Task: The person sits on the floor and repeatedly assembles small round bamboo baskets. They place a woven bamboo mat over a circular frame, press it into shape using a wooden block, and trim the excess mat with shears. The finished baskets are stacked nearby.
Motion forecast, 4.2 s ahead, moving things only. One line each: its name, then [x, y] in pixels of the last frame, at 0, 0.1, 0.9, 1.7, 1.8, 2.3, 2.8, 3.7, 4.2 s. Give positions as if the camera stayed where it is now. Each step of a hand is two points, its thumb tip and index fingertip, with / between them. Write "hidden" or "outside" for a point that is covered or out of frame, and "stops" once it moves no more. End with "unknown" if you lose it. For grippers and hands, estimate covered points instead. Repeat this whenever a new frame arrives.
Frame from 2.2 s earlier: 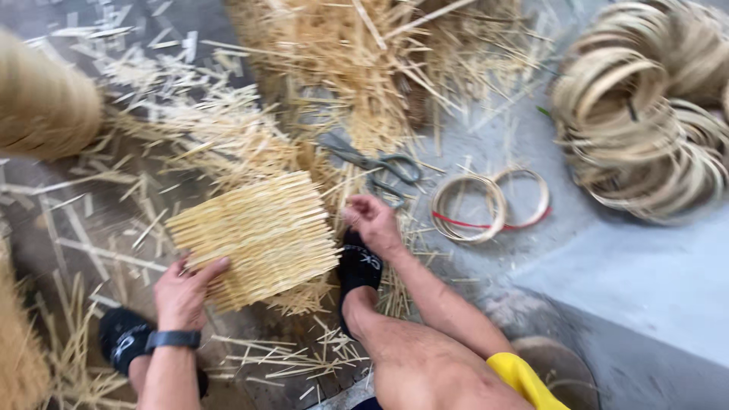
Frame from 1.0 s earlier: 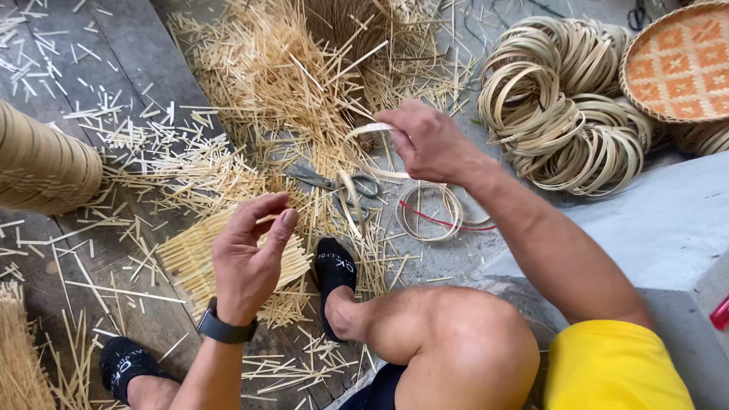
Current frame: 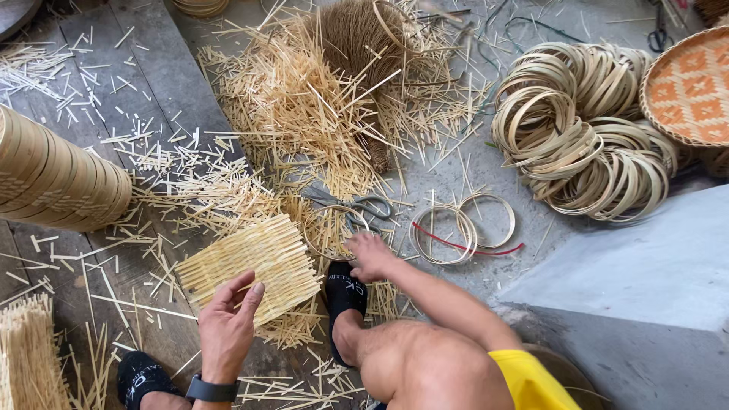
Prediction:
thin bamboo hoop: [338, 231] [338, 228] [297, 259] [292, 338] [288, 331] [242, 299] [242, 295] [239, 300] [232, 289]
left hand: [259, 290]/[252, 274] [253, 289]/[247, 275] [226, 263]/[253, 252] [188, 270]/[226, 308] [198, 258]/[227, 295] [174, 271]/[185, 290] [168, 265]/[179, 299] [174, 274]/[201, 289] [164, 271]/[170, 293]
right hand: [353, 270]/[345, 243] [353, 267]/[346, 256] [321, 239]/[308, 194] [232, 305]/[226, 302] [228, 297]/[229, 289] [252, 224]/[244, 248] [253, 222]/[246, 250] [243, 239]/[245, 263] [250, 221]/[249, 247]

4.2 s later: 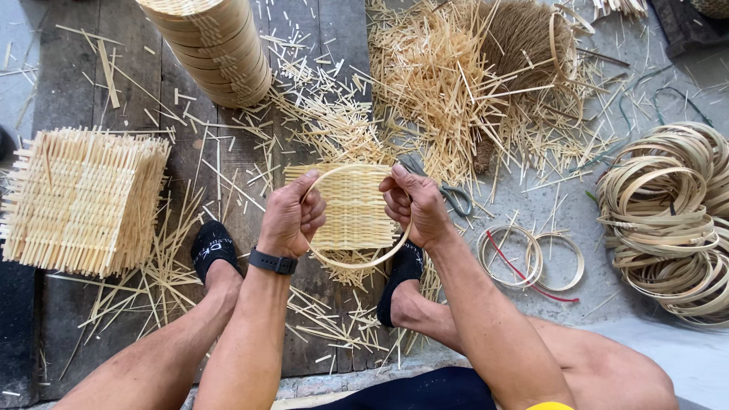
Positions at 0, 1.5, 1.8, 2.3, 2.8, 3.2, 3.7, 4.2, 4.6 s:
woven bamboo mat: [345, 207] [345, 207] [345, 207] [345, 207] [345, 207] [345, 207] [345, 207] [328, 196] [336, 190]
thin bamboo hoop: [355, 216] [347, 206] [346, 204] [336, 218] [334, 218] [333, 219] [332, 221] [336, 227] [341, 226]
left hand: [311, 172]/[307, 193] [298, 185]/[301, 202] [296, 182]/[303, 196] [301, 214]/[295, 208] [299, 216]/[293, 211] [298, 218]/[291, 214] [297, 222]/[290, 218] [329, 195]/[329, 188] [327, 187]/[327, 189]
right hand: [400, 168]/[386, 190] [394, 169]/[392, 194] [392, 173]/[387, 189] [371, 208]/[370, 205] [368, 205]/[370, 204] [367, 204]/[369, 203] [367, 207]/[370, 204] [337, 256]/[323, 213] [332, 251]/[327, 211]

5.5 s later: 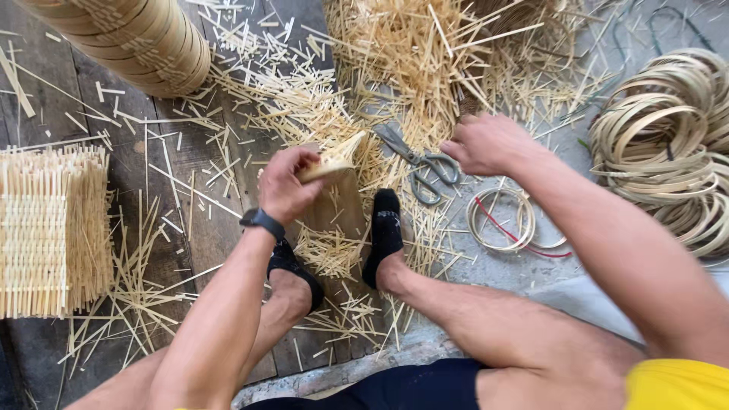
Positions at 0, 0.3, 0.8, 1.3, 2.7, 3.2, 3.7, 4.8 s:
woven bamboo mat: [333, 162] [320, 171] [289, 175] [288, 182] [285, 193] [286, 202] [287, 190] hidden
thin bamboo hoop: [326, 172] [315, 200] [326, 185] [326, 196] stops
round wooden block with handle: [336, 207] [313, 199] [327, 184] [328, 195] stops
gray metal shears: [415, 162] [417, 167] [422, 177] [374, 206] [391, 181] [390, 179] [381, 176] [386, 178]
left hand: [320, 184]/[313, 167] [308, 243]/[311, 232] [343, 201]/[310, 160] [338, 213]/[322, 165] [352, 215]/[335, 163] [349, 211]/[336, 168] [337, 225]/[354, 184] [350, 219]/[334, 165]
right hand: [448, 148]/[467, 148] [441, 197]/[447, 183] [424, 200]/[431, 187] [366, 224]/[379, 232] [409, 182]/[414, 177] [404, 184]/[414, 173] [398, 188]/[408, 166] [408, 182]/[413, 174]

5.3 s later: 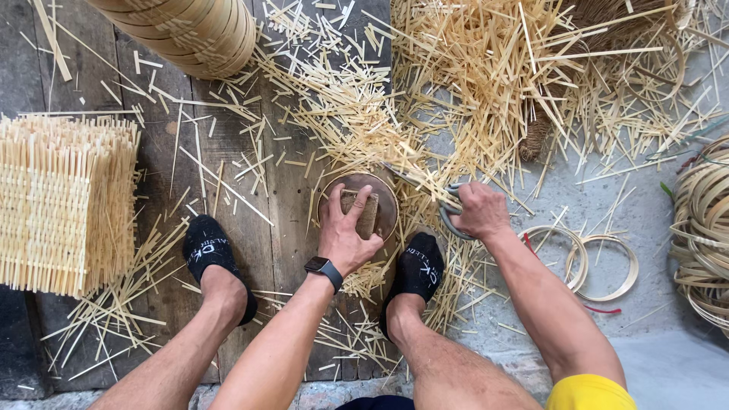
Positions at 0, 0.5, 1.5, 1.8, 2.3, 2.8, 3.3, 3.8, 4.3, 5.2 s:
woven bamboo mat: hidden hidden hidden hidden hidden [337, 194] [367, 197] [312, 187] outside outside
thin bamboo hoop: [357, 211] [354, 221] [366, 223] [365, 226] [358, 209] [342, 201] [369, 197] [314, 190] outside outside
round wooden block with handle: [358, 211] [356, 221] [365, 224] [365, 227] [358, 208] [357, 208] [386, 210] [393, 223] [395, 223] [386, 220]
gray metal shears: [439, 196] [445, 181] [475, 179] stops
left hand: [374, 238]/[369, 186] [366, 245]/[369, 191] [326, 198]/[321, 198] [335, 222]/[323, 216] [346, 229]/[347, 222] [338, 219]/[331, 202] [342, 183]/[347, 200] [361, 220]/[337, 188] [217, 68]/[240, 44] [290, 120]/[267, 91]
right hand: [442, 206]/[461, 197] [452, 198]/[467, 194] [398, 223]/[400, 217] [399, 222]/[398, 221] [389, 223]/[386, 224] [398, 218]/[403, 194] [381, 229]/[389, 197] [415, 239]/[407, 209] [418, 233]/[407, 211] [417, 226]/[391, 213]

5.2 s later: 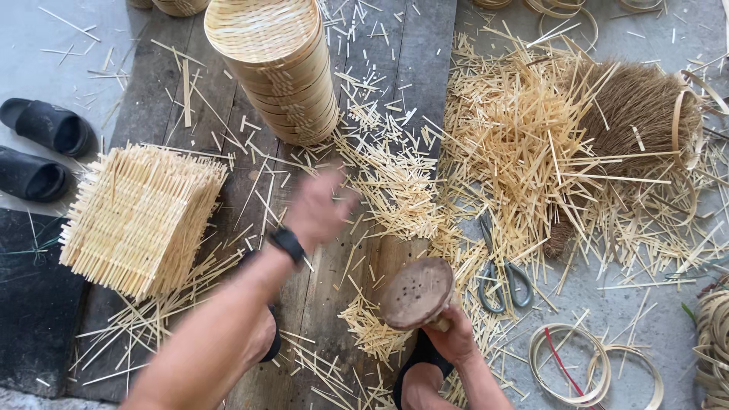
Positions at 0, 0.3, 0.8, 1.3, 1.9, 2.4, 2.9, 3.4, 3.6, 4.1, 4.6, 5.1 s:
round wooden block with handle: [417, 294] [389, 282] [386, 264] [386, 264] hidden hidden hidden hidden hidden hidden hidden hidden
woven bamboo mat: hidden hidden [129, 219] [200, 195] [389, 268] [388, 273] [397, 272] stops
thin bamboo hoop: hidden hidden hidden hidden hidden hidden [574, 381] [549, 381] outside outside [422, 287] [406, 264]
left hand: [354, 196]/[341, 172] [365, 261]/[361, 249] [184, 243]/[138, 223] [201, 226]/[193, 233] [350, 266]/[336, 251] [339, 262]/[313, 245] [324, 245]/[298, 227] [537, 386]/[553, 357] [487, 353]/[496, 339] [411, 271]/[409, 334] [356, 227]/[373, 240] [349, 208]/[346, 231]
right hand: [445, 304]/[421, 288] [437, 271]/[408, 267] [423, 292]/[414, 300] [436, 282]/[425, 283] [420, 281]/[423, 271] [483, 294]/[510, 288] [548, 380]/[551, 374] [580, 377]/[563, 334] [546, 362]/[559, 345] [442, 337]/[446, 326] [512, 264]/[472, 268] [491, 251]/[455, 264]

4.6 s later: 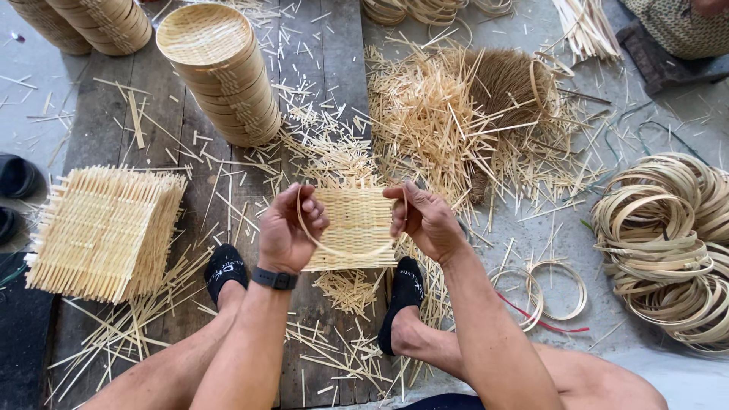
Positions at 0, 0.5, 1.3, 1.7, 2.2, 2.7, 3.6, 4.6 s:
woven bamboo mat: [347, 229] [347, 229] [347, 229] [347, 229] [347, 229] [347, 229] [345, 200] [343, 212]
thin bamboo hoop: [352, 219] [339, 209] [339, 208] [339, 230] [337, 231] [335, 234] [346, 232] [342, 235]
left hand: [292, 182]/[307, 189] [285, 176]/[285, 193] [292, 191]/[298, 194] [306, 227]/[302, 218] [304, 229]/[300, 223] [304, 234]/[297, 228] [339, 198]/[338, 195] [338, 200]/[331, 213]
right hand: [411, 183]/[386, 196] [399, 184]/[376, 200] [382, 204]/[381, 200] [371, 221]/[373, 217] [369, 223]/[371, 219] [367, 224]/[370, 219] [333, 253]/[326, 218] [344, 197]/[353, 212]

